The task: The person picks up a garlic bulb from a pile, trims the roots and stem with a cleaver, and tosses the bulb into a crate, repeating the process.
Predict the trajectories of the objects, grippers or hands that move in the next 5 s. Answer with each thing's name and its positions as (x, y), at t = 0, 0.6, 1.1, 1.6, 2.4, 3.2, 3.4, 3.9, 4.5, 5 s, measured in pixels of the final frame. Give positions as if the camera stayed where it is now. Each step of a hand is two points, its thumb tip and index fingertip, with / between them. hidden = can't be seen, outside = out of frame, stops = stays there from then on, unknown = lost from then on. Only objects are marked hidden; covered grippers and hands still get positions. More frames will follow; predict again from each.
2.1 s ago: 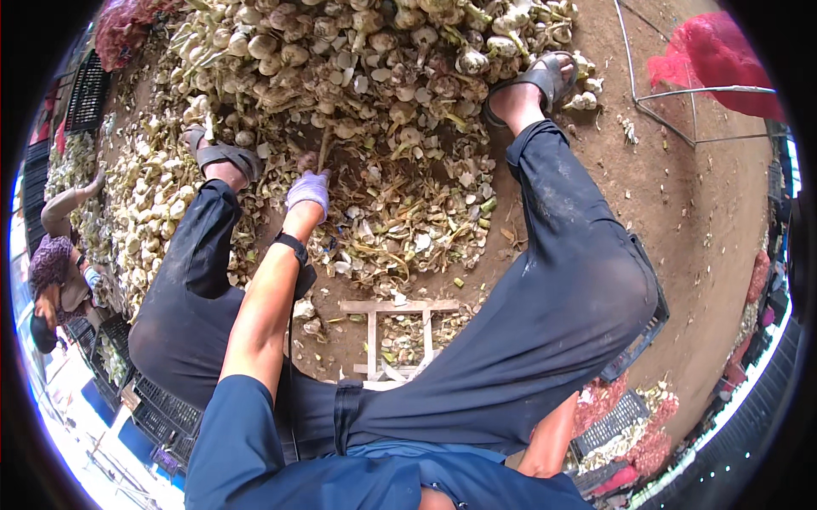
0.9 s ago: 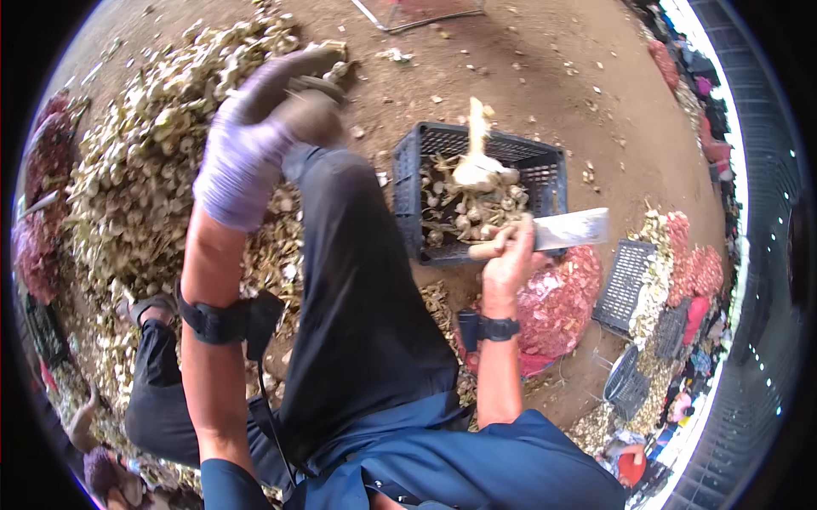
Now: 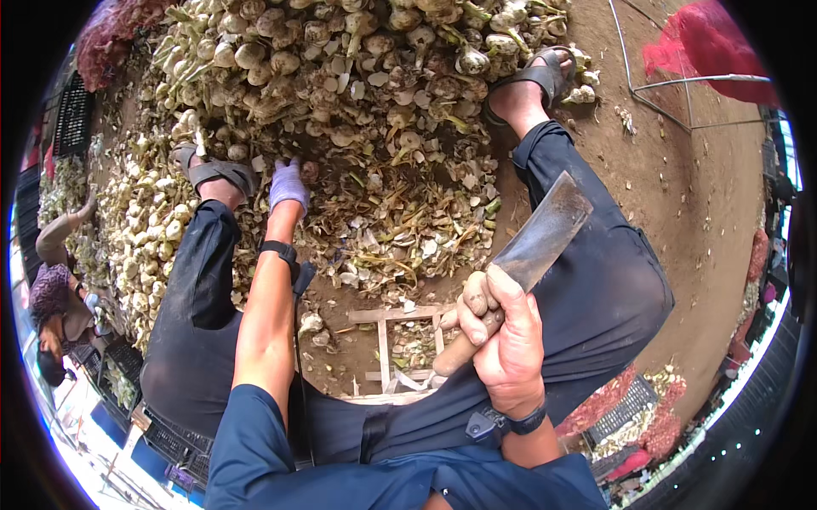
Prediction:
cleaver with wooden handle: (530, 249) (474, 222) (334, 326) (360, 284) (440, 228) (378, 214) (432, 197) (395, 140) (401, 121) (235, 181)
garlic bulb: (308, 170) (322, 122) (316, 280) (337, 268) (304, 301) (226, 302) (86, 330) hidden hidden hidden
garlic bulb: hidden hidden hidden hidden hidden hidden hidden hidden (398, 147) (222, 238)
left hand: (303, 186)/(302, 155) (341, 134)/(340, 110) (347, 302)/(326, 242) (367, 295)/(345, 253) (334, 298)/(298, 237) (219, 284)/(223, 259) (86, 341)/(81, 287) (104, 352)/(100, 319) (128, 331)/(130, 297) (248, 274)/(227, 216)
right hand: (504, 273)/(493, 298) (443, 282)/(451, 289) (371, 319)/(397, 311) (370, 266)/(397, 264) (391, 274)/(384, 282) (379, 250)/(384, 256) (408, 230)/(411, 238) (417, 159)/(428, 149) (400, 148)/(411, 149) (247, 265)/(245, 248)

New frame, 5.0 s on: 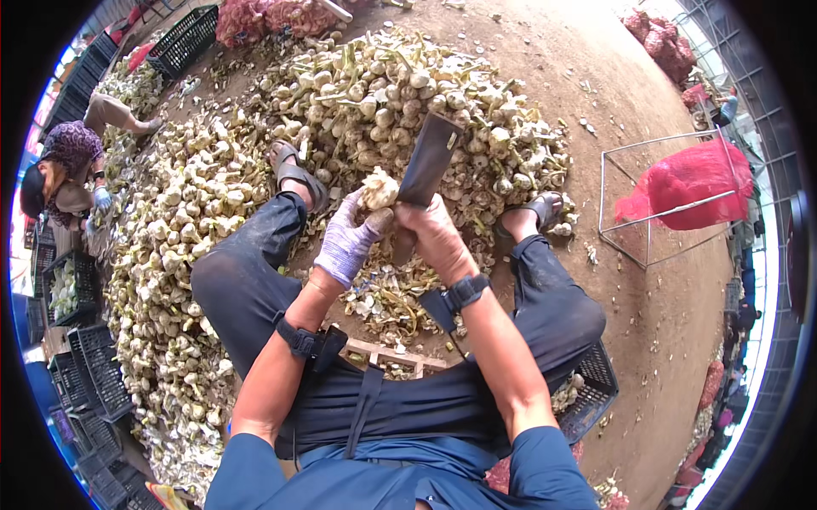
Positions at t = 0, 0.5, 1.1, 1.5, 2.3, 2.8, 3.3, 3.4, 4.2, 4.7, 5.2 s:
cleaver with wooden handle: (426, 166) (378, 239) (390, 252) (438, 233) (506, 227) (461, 224) (431, 235) (424, 232) (543, 222) (636, 259) (632, 265)
garlic bulb: (378, 191) (385, 212) (395, 227) (417, 246) (423, 236) (417, 239) (394, 239) (390, 243) hidden hidden hidden
garlic husks and trimmings: (389, 293) (389, 293) (389, 293) (389, 293) (389, 293) (389, 293) (389, 293) (389, 293) (389, 293) (389, 293) (478, 287)
left hand: (391, 214)/(379, 185) (400, 245)/(401, 222) (395, 253)/(396, 221) (427, 259)/(423, 246) (436, 245)/(431, 216) (428, 240)/(429, 233) (401, 223)/(399, 235) (394, 218)/(392, 236) (279, 152)/(286, 126) (346, 266)/(334, 243) (465, 304)/(455, 279)
right hand: (399, 207)/(395, 202) (410, 245)/(424, 239) (411, 250)/(424, 249) (440, 250)/(446, 254) (466, 236)/(463, 244) (449, 244)/(453, 253) (427, 255)/(430, 263) (427, 254)/(433, 262) (519, 235)/(515, 237) (615, 276)/(611, 268) (625, 288)/(617, 273)

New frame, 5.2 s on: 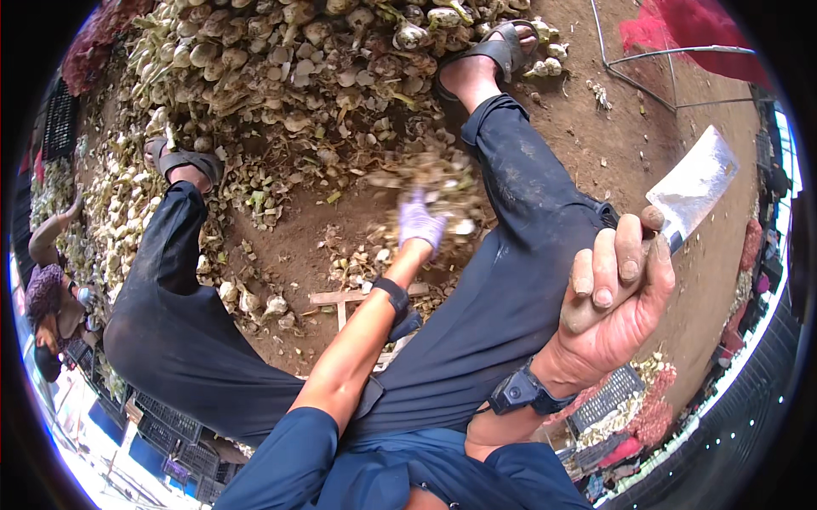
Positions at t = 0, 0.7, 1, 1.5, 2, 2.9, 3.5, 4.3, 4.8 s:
cleaver with wooden handle: (687, 194) (678, 196) (681, 205) (677, 193) (673, 187) (651, 180) (653, 178) (684, 173) (641, 232)
garlic husks and trimmings: (428, 198) (469, 204) (470, 231) (457, 192) (449, 204) (466, 221) (486, 194) (612, 175) hidden
left hand: (430, 211)/(408, 180) (456, 190)/(459, 157) (339, 261)/(321, 257) (462, 224)/(445, 218) (255, 186)/(238, 176) (454, 239)/(434, 220) (489, 174)/(488, 167) (379, 133)/(379, 121) unknown
right hand: (668, 245)/(654, 209) (666, 248)/(651, 212) (664, 247)/(655, 216) (669, 250)/(656, 216) (668, 246)/(655, 216) (644, 232)/(628, 203) (656, 243)/(644, 216) (636, 230)/(625, 190) (609, 243)/(604, 246)

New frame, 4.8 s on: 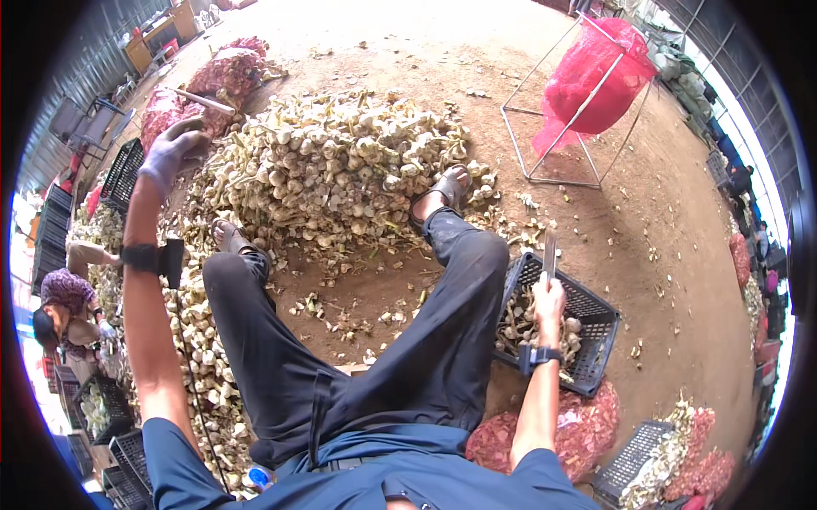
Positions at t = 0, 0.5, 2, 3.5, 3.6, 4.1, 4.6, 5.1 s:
garlic bulb with green stem: hidden hidden hidden (301, 150) (305, 151) (311, 153) (316, 149) (312, 168)
bunch of garlic bulbs: hidden hidden (318, 151) (325, 192) (329, 191) (332, 180) (327, 179) (328, 200)
left hand: (186, 139)/(192, 129) (194, 173)/(200, 164) (302, 126)/(303, 118) (302, 161)/(298, 137) (310, 163)/(306, 136) (318, 162)/(313, 140) (326, 155)/(321, 147) (319, 175)/(320, 163)
right hand: (528, 272)/(530, 281) (535, 291)/(543, 290) (344, 126)/(346, 125) (337, 149)/(350, 136) (342, 157)/(355, 136) (342, 159)/(354, 141) (343, 158)/(350, 144) (343, 181)/(343, 175)

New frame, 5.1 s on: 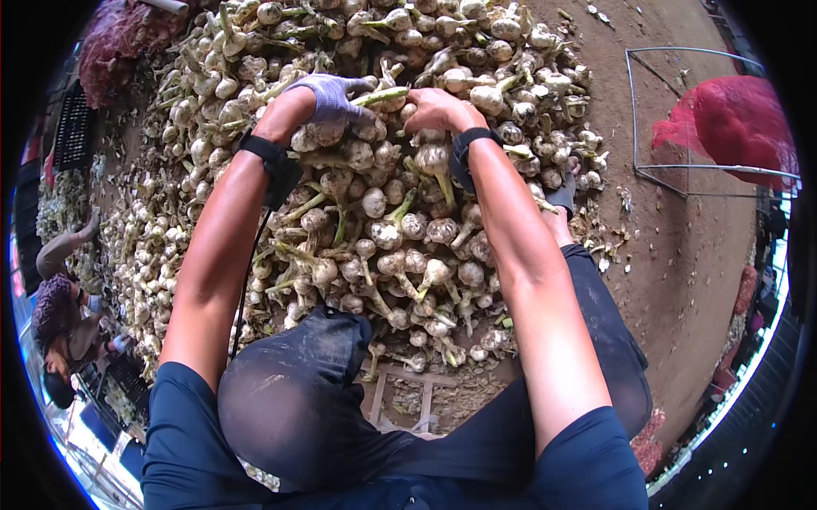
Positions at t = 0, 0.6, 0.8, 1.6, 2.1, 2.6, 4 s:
garlic bulb with green stem: (357, 101) (372, 188) (376, 231) hidden hidden hidden hidden
bunch of garlic bulbs: (383, 159) (386, 234) (394, 272) (471, 133) (475, 145) (483, 164) (453, 313)
left hand: (372, 122)/(370, 86) (387, 211)/(380, 169) (384, 249)/(388, 206) (450, 97)/(423, 56) (457, 95)/(439, 79) (474, 138)/(466, 124) (244, 355)/(243, 342)
right hand: (413, 125)/(410, 105) (411, 195)/(413, 184) (413, 210)/(411, 207) (536, 109)/(558, 114) (528, 121)/(541, 115) (527, 152)/(523, 148) (670, 321)/(664, 289)

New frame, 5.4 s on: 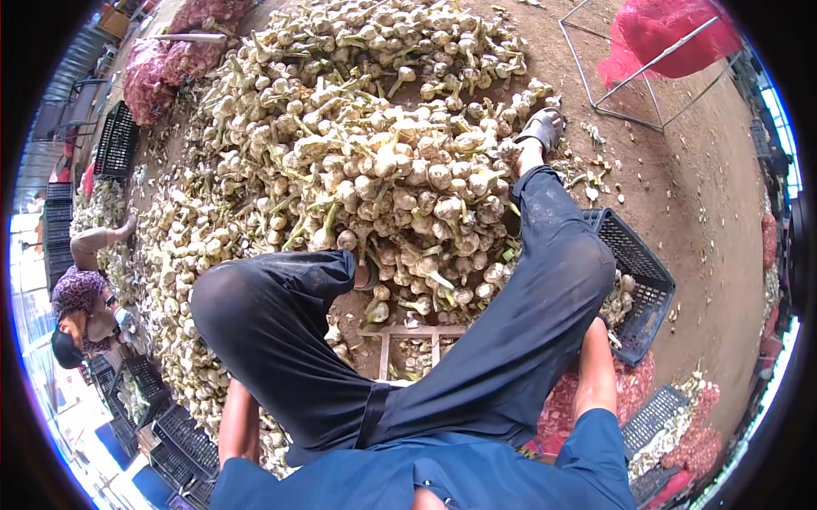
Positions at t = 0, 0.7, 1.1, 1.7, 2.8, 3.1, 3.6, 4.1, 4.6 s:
cleaver with wooden handle: hidden hidden (635, 249) (341, 303) (378, 234) (384, 223) (416, 214) (390, 253) (450, 210)
garlic bulb: hidden (352, 193) (280, 128) (320, 282) (334, 275) (329, 272) (334, 266) (267, 255) hidden
left hand: (286, 271)/(282, 256) (357, 210)/(354, 177) (276, 142)/(289, 109) (371, 343)/(359, 259) (356, 305)/(352, 262) (358, 302)/(331, 235) (355, 268)/(351, 251) (278, 246)/(280, 233) (325, 193)/(331, 143)
right hand: (588, 285)/(585, 290) (584, 294)/(582, 300) (624, 270)/(619, 274) (395, 327)/(422, 316) (436, 229)/(441, 235) (366, 268)/(362, 274) (388, 261)/(396, 270) (389, 264)/(399, 266) (418, 239)/(419, 249)

